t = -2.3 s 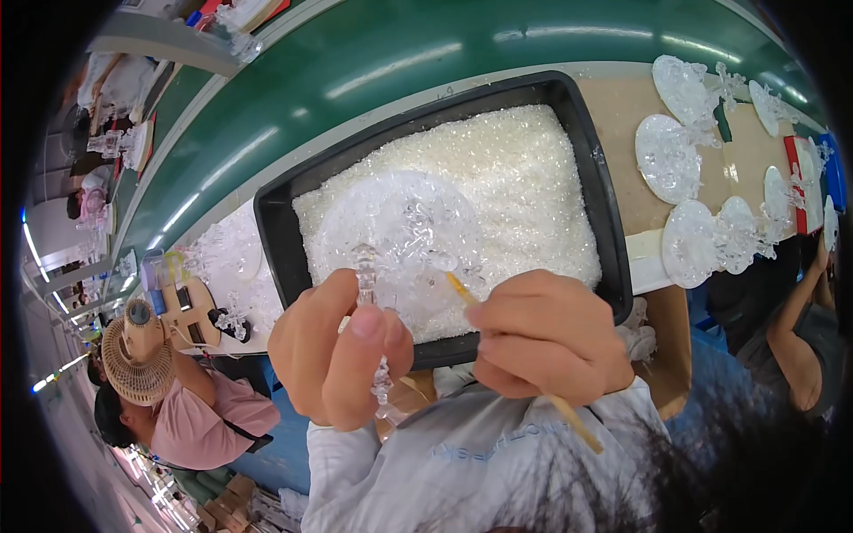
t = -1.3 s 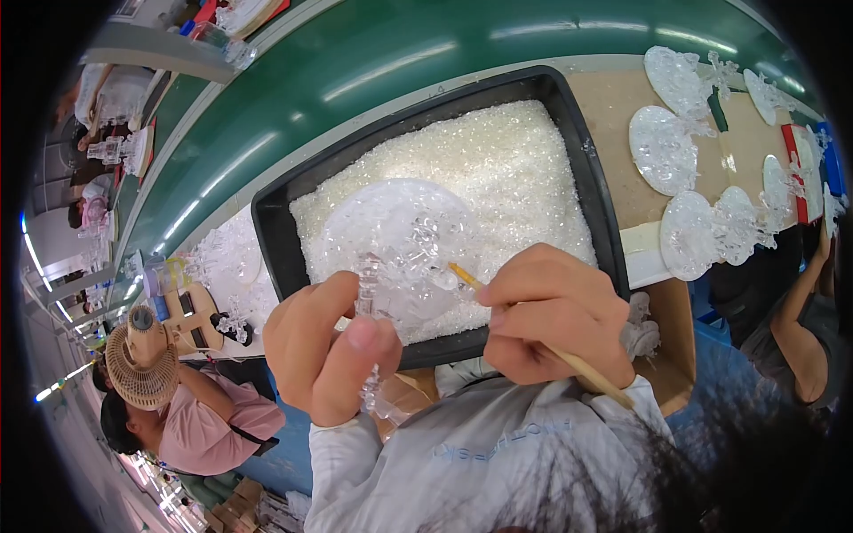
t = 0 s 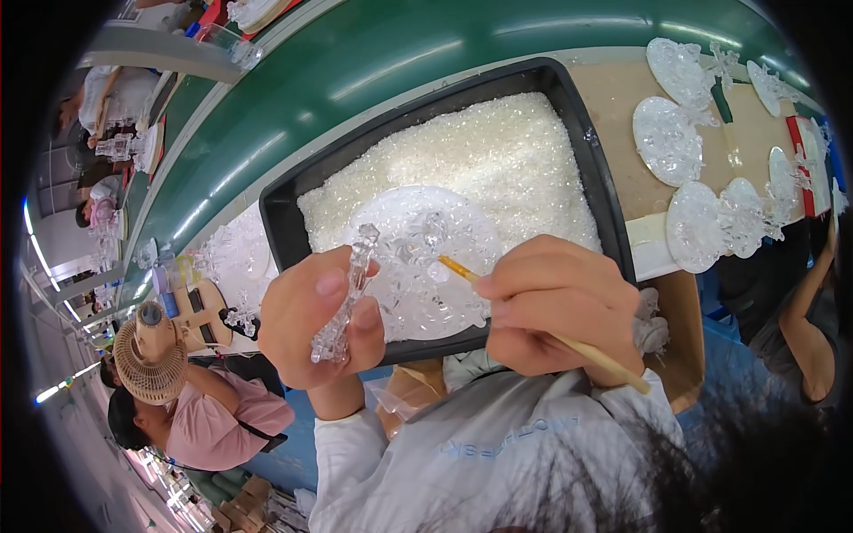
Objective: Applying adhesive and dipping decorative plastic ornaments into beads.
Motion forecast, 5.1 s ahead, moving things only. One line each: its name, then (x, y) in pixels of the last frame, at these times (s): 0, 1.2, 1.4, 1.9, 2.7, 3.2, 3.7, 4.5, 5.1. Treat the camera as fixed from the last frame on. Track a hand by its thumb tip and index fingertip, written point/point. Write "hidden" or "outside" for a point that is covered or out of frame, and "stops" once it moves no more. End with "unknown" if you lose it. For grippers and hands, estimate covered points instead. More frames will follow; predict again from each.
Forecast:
thin wooden glue brush: (544, 324) (546, 340) (523, 344) (530, 341) (525, 321) (527, 320) (542, 321) (544, 337) (540, 352)
right hand: (492, 310)/(505, 304) (489, 320)/(500, 315) (476, 317)/(482, 309) (476, 312)/(485, 306) (487, 289)/(479, 292) (487, 284)/(479, 292) (503, 289)/(496, 290) (500, 310)/(508, 312) (493, 328)/(504, 330)

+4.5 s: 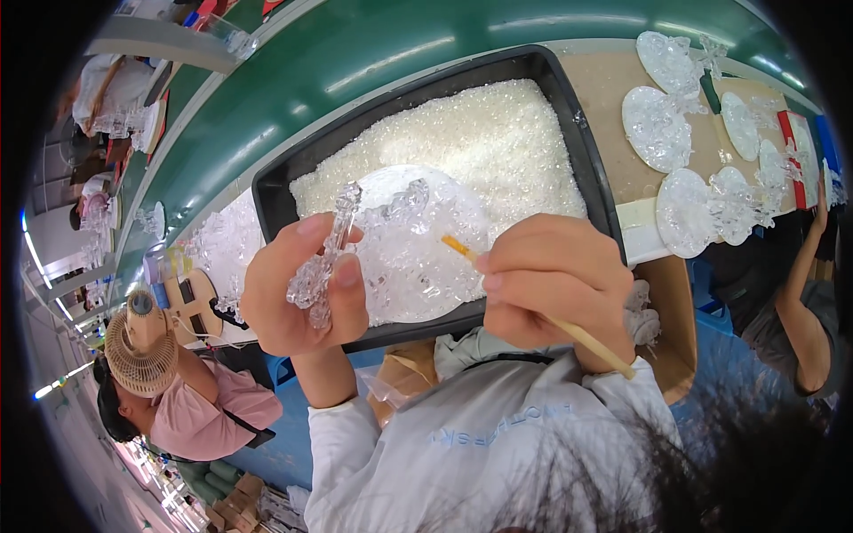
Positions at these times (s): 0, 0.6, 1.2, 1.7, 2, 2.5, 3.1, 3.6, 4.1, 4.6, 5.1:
clear plastic ornament with round base: (395, 245) (396, 245) (396, 243) (387, 241) (380, 239) (378, 239) (374, 241) (373, 256) (372, 260) (372, 267) (372, 271)
thin wooden glue brush: (537, 306) (534, 322) (534, 318) (562, 315) (547, 324) (560, 341) (564, 331) (575, 321) (592, 309) (587, 313) (574, 307)
left hand: (339, 257)/(302, 224) (332, 258)/(291, 226) (333, 261)/(288, 232) (313, 271)/(255, 238) (297, 277)/(233, 241) (292, 274)/(227, 249) (298, 297)/(232, 274) (314, 318)/(254, 294) (312, 317)/(270, 302) (313, 326)/(279, 309) (327, 330)/(291, 315)
right hand: (492, 282)/(501, 280) (486, 300)/(497, 298) (492, 295)/(499, 291) (518, 296)/(537, 295) (511, 306)/(523, 302) (511, 353)/(539, 331) (523, 327)/(545, 324) (535, 362)/(567, 327) (542, 329)/(569, 310) (537, 319)/(561, 305) (530, 306)/(553, 297)

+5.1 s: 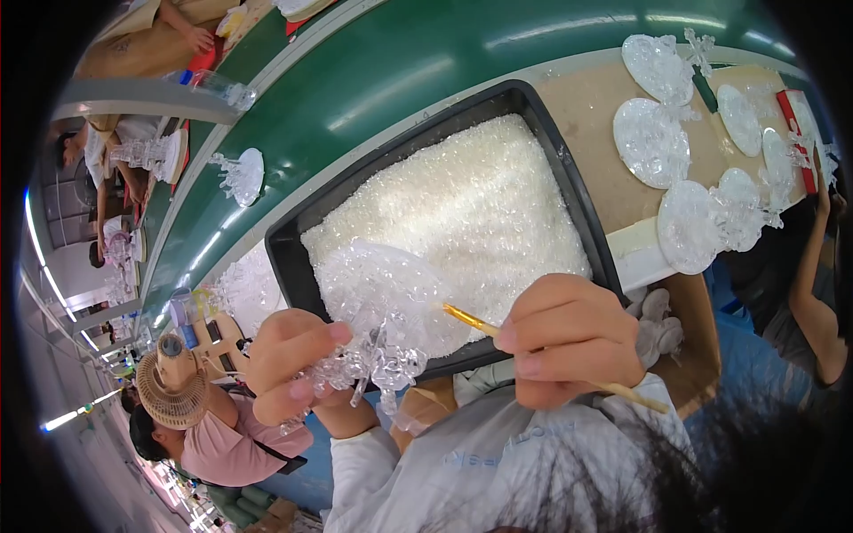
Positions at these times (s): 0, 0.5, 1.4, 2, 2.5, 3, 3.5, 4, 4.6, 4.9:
clear plastic ornament with round base: (373, 326) (400, 338) (405, 336) (320, 64) (441, 32) stops
thin wooden glue brush: (553, 358) (535, 360) (528, 363) (560, 306) (564, 304) (558, 284) (531, 255) (520, 277) (480, 276) (491, 292)
clear plastic ornament with round base: (243, 177) (243, 177) (243, 177) (243, 177) (243, 177) (206, 118) (323, 293) (328, 287) (319, 314) (335, 292)
left hand: (334, 382)/(301, 374) (369, 400)/(373, 400) (380, 402)/(385, 395) (335, 6)/outside (308, 47)/(324, 24) (230, 84)/(229, 76) (309, 253)/(304, 251) (314, 245)/(307, 250) (301, 282)/(321, 251) (330, 283)/(311, 282)
right hand: (512, 357)/(528, 352) (497, 361)/(501, 351) (478, 369)/(489, 346) (539, 295)/(525, 297) (554, 307)/(540, 288) (532, 316)/(534, 306) (517, 283)/(522, 280) (486, 305)/(480, 298) (467, 314)/(465, 308) (478, 316)/(473, 310)

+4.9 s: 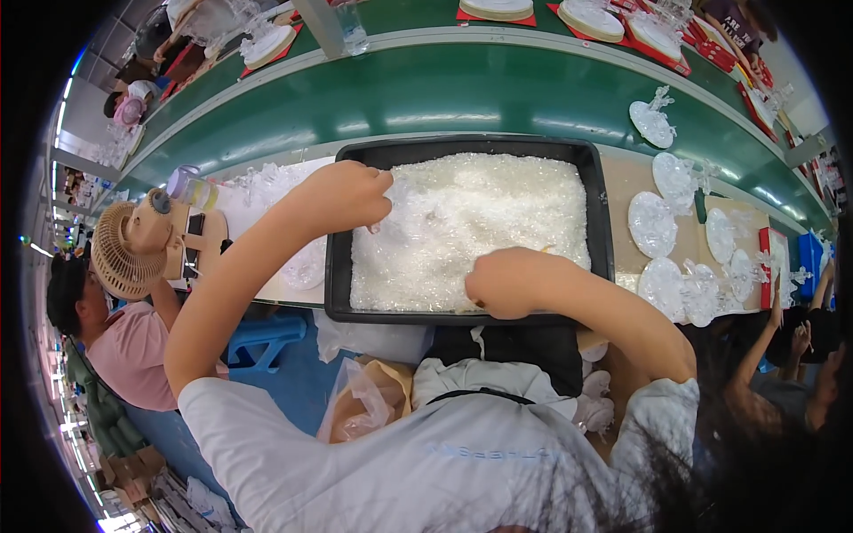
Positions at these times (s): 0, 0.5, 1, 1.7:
thin wooden glue brush: (507, 284) (474, 288) (539, 267) hidden
clear plastic ornament with round base: (397, 217) (403, 233) (422, 206) (471, 201)
left hand: (372, 219)/(357, 209) (424, 231)/(393, 216) (389, 191)/(379, 216) (423, 262)/(431, 238)
right hand: (490, 299)/(483, 296) (482, 312)/(467, 306) (540, 266)/(501, 233) (534, 237)/(513, 176)

